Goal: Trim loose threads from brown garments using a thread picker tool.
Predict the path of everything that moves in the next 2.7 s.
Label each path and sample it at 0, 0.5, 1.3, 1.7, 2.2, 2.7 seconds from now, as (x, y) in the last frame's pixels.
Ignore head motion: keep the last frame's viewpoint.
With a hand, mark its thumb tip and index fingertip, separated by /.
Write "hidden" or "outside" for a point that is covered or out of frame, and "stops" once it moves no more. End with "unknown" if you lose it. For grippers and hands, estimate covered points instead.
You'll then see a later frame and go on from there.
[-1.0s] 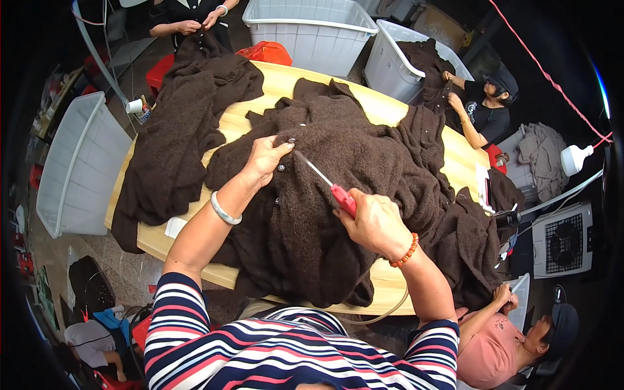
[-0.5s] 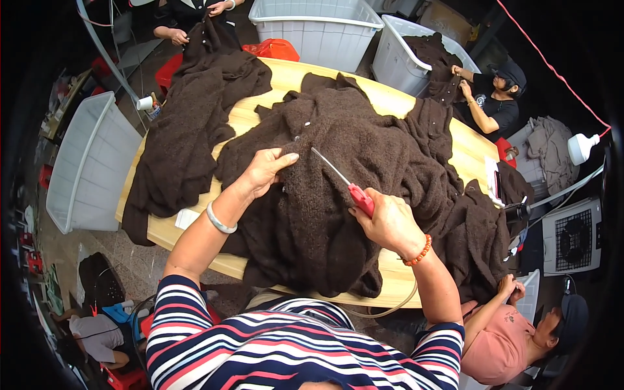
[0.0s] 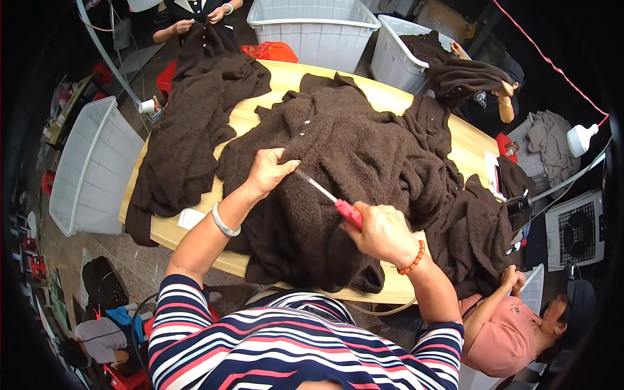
red-handled thread picker tool: (342, 207) (345, 220) (337, 252) (371, 241) (391, 256) hidden
brown buttoned knit cardigan: (330, 183) (328, 185) (330, 185) (333, 179) (339, 190) (406, 251)
left hand: (298, 164)/(298, 163) (280, 190)/(280, 193) (285, 203)/(284, 204) (302, 155)/(292, 162) (356, 120)/(354, 113) (403, 339)/(404, 336)
right hand: (348, 226)/(358, 218) (350, 236)/(363, 231) (345, 264)/(357, 258) (368, 256)/(380, 253) (383, 269)/(392, 266) (369, 266)/(370, 256)

